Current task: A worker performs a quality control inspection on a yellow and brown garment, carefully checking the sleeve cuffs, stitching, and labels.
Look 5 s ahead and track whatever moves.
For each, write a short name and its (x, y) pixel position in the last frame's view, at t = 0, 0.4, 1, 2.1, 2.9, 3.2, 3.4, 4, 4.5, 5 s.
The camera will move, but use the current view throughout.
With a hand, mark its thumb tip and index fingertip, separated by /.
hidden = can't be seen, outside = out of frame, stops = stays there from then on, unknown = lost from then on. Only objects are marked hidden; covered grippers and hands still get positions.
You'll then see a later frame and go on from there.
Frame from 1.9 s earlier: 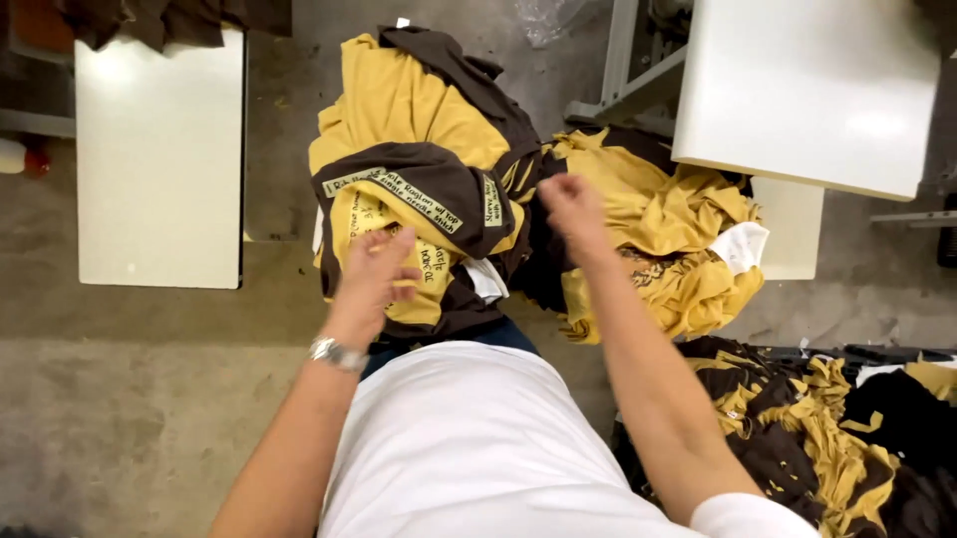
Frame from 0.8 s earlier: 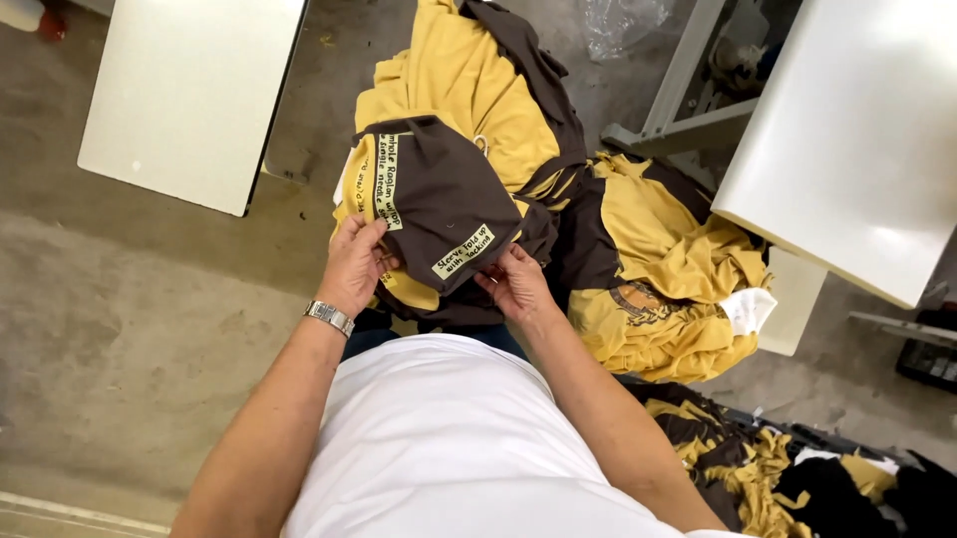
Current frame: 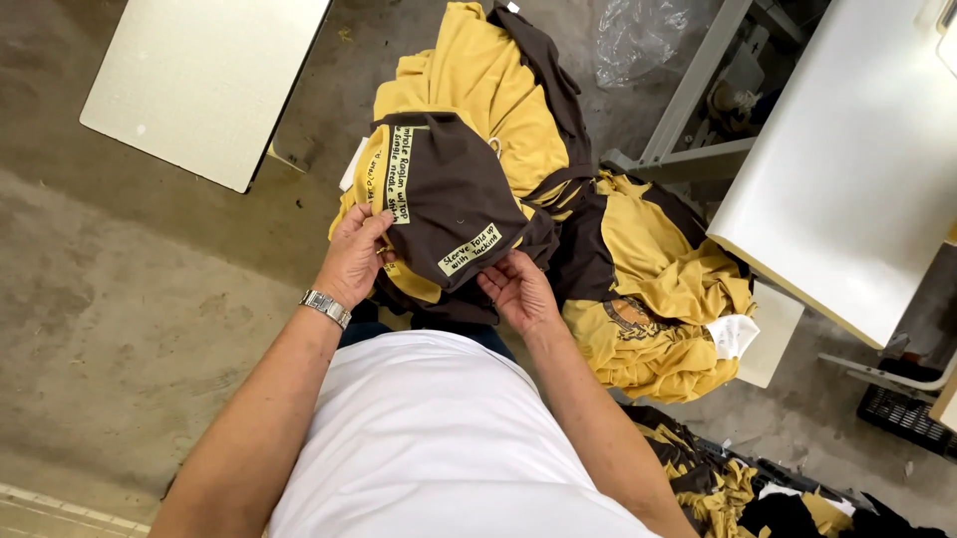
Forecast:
left hand: (393, 214)/(385, 212) (394, 222)/(386, 220) (391, 224)/(383, 222) (392, 230)/(383, 228) (393, 233)/(385, 231) (392, 233)/(386, 230) (395, 234)/(387, 231) (411, 230)/(399, 226) (402, 238)/(379, 212) (474, 271)/(473, 262)
right hand: (501, 253)/(504, 254) (507, 231)/(505, 237) (512, 254)/(522, 250) (488, 255)/(487, 246) (491, 263)/(491, 245) (493, 263)/(493, 245) (495, 263)/(495, 245) (498, 270)/(496, 246) (502, 272)/(509, 229) (473, 280)/(478, 233)

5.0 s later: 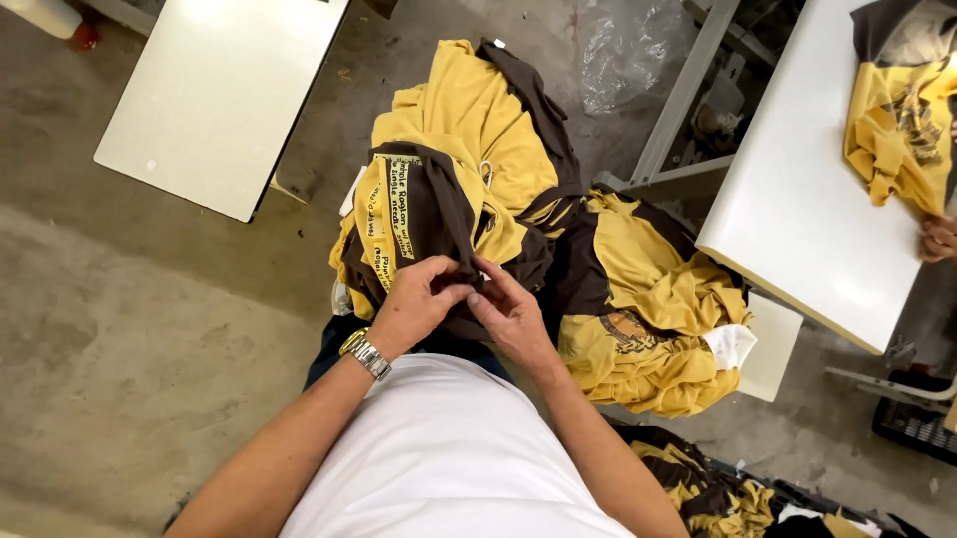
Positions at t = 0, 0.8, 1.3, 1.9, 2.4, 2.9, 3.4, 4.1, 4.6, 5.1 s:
left hand: (470, 288)/(469, 279) (451, 261)/(451, 228) (461, 245)/(458, 233) (348, 240)/(349, 233) (351, 253)/(343, 247) (315, 234)/(299, 234) (256, 226)/(222, 218) (385, 261)/(393, 282) (373, 248)/(378, 264) (402, 278)/(400, 260)
right hand: (470, 297)/(473, 252) (502, 265)/(503, 256) (463, 264)/(492, 225) (482, 278)/(492, 260) (484, 272)/(500, 258) (461, 282)/(461, 269) (422, 258)/(415, 243) (416, 278)/(407, 272) (437, 268)/(429, 253) (452, 262)/(442, 247)

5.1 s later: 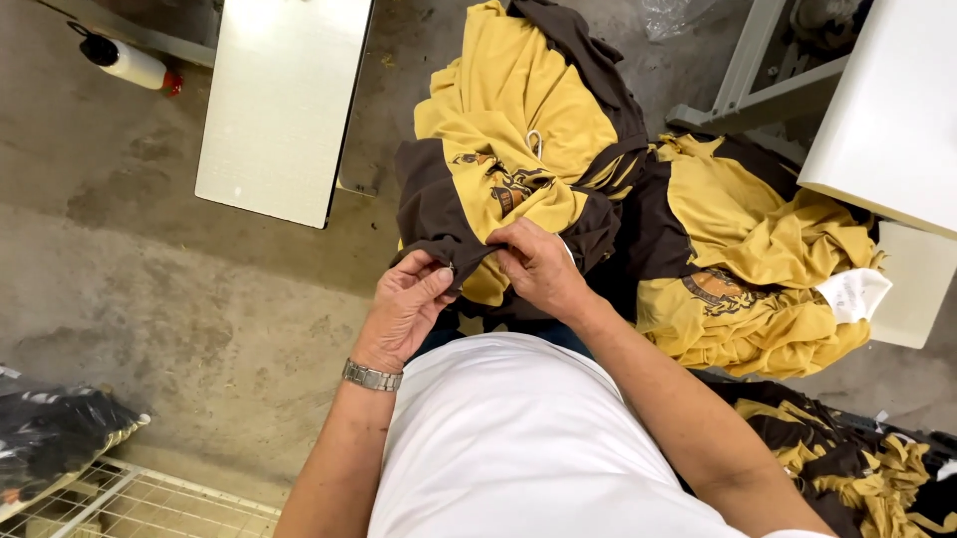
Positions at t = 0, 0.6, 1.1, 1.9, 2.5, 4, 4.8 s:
left hand: (450, 273)/(446, 256) (445, 255)/(442, 252) (441, 255)/(434, 245) (475, 275)/(469, 236) (470, 255)/(467, 249) (426, 279)/(420, 283) (447, 294)/(432, 275)
right hand: (498, 250)/(485, 237) (516, 247)/(505, 226) (525, 250)/(517, 236) (490, 281)/(498, 270) (513, 288)/(512, 267) (558, 276)/(568, 272) (561, 254)/(574, 259)

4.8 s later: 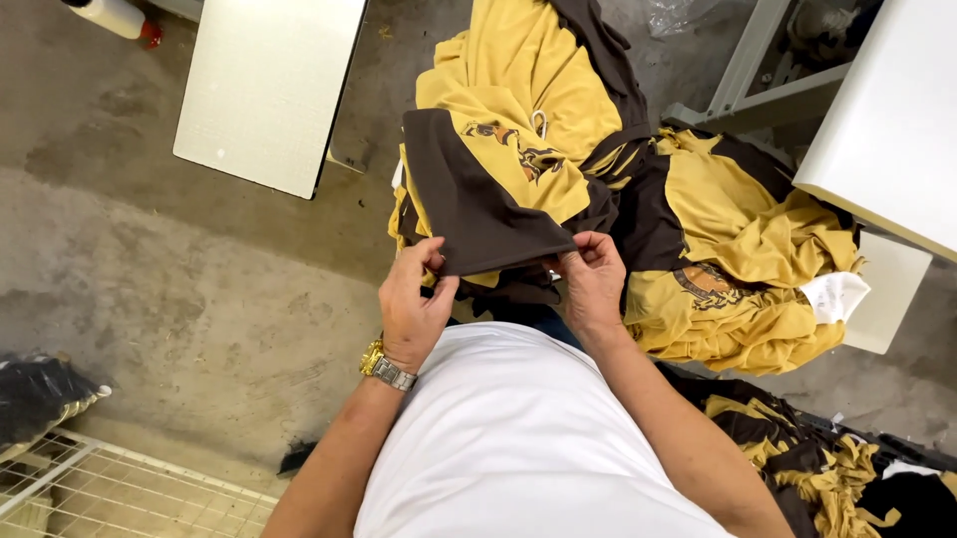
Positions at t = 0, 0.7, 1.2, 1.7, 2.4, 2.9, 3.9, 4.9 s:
left hand: (446, 268)/(433, 247) (433, 266)/(423, 261) (371, 250)/(354, 256) (343, 229)/(330, 234) (425, 245)/(424, 237) (477, 270)/(475, 265) (475, 273)/(472, 268) (453, 327)/(449, 327)
right hand: (562, 237)/(575, 242) (549, 250)/(570, 240) (527, 262)/(527, 247) (512, 263)/(508, 249) (503, 255)/(500, 247) (497, 254)/(493, 244) (494, 267)/(489, 258) (564, 204)/(563, 169)

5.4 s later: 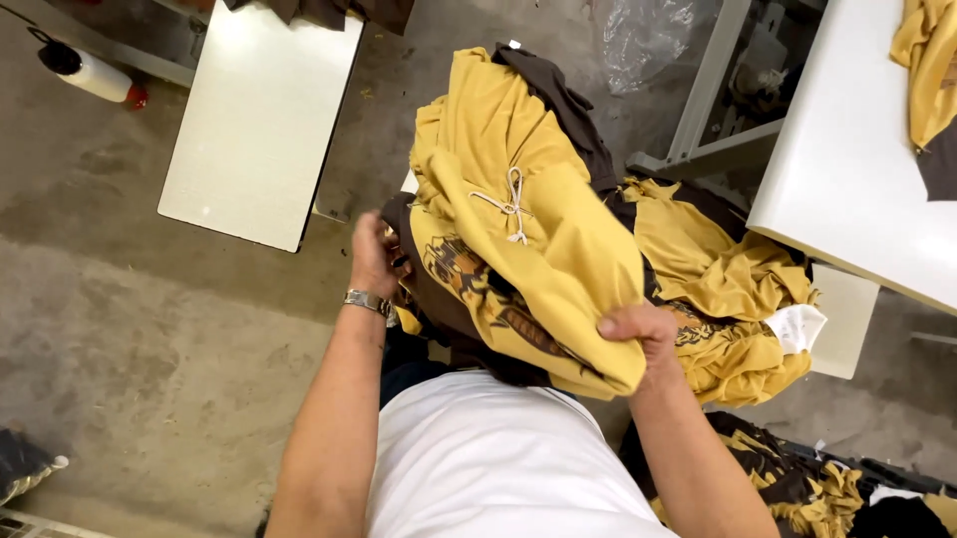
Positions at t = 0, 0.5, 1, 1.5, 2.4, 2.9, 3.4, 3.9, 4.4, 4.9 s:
yellow and brown shirt with taped notes: (516, 276) (536, 267) (506, 262) (500, 263) (491, 269) (508, 275) (503, 270) (502, 278) (500, 273) (518, 275)
left hand: (389, 214)/(371, 214) (379, 283)/(362, 253) (455, 371)/(452, 323) (474, 360)/(476, 333) (364, 342)/(346, 293) (399, 322)/(380, 277) (375, 330)/(341, 331) (426, 313)/(402, 325) (339, 281)/(355, 256) (345, 296)/(342, 252)
right hand: (595, 324)/(564, 255) (676, 320)/(671, 270) (481, 266)/(488, 284) (521, 325)/(529, 308) (486, 308)/(472, 292) (564, 255)/(562, 238) (531, 354)/(531, 340) (541, 376)/(524, 357) (612, 334)/(595, 304) (674, 211)/(668, 187)

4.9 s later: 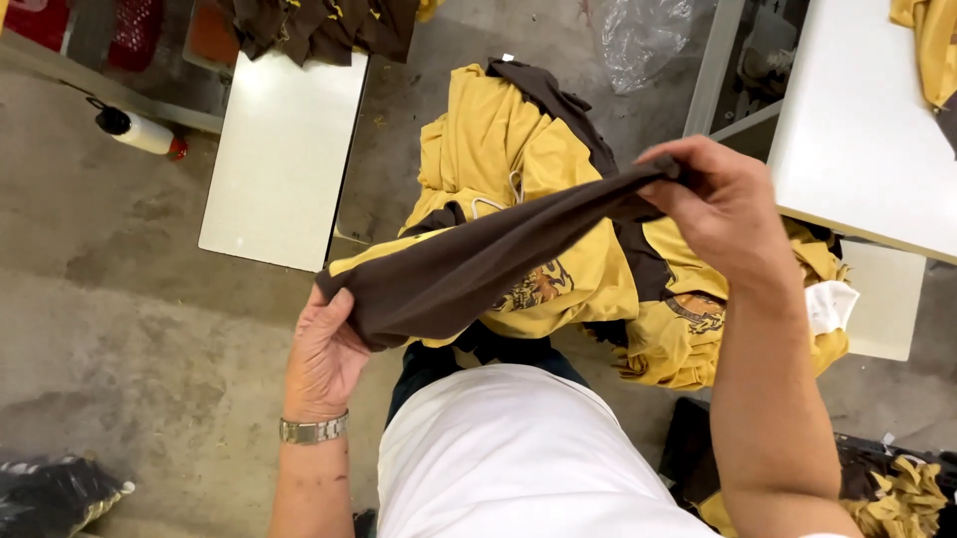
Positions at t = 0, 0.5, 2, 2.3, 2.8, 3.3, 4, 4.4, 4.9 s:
yellow and brown shirt with taped notes: (505, 262) (511, 267) (468, 269) (462, 271) (469, 275) (469, 276) (470, 273) stops
left hand: (351, 294)/(348, 256) (379, 300)/(296, 268) (406, 327)/(414, 312) (424, 320)/(402, 281) (445, 341)/(451, 331) (442, 323)/(440, 322) (459, 339)/(452, 307) (462, 327)/(447, 310) (443, 321)/(453, 313)
right hand: (645, 186)/(636, 164) (496, 217)/(486, 199) (485, 312)/(475, 300) (486, 317)/(476, 304) (482, 323)/(472, 311) (482, 327)/(472, 311) (490, 326)/(481, 313) (489, 319)/(480, 304) (492, 311)/(480, 297)

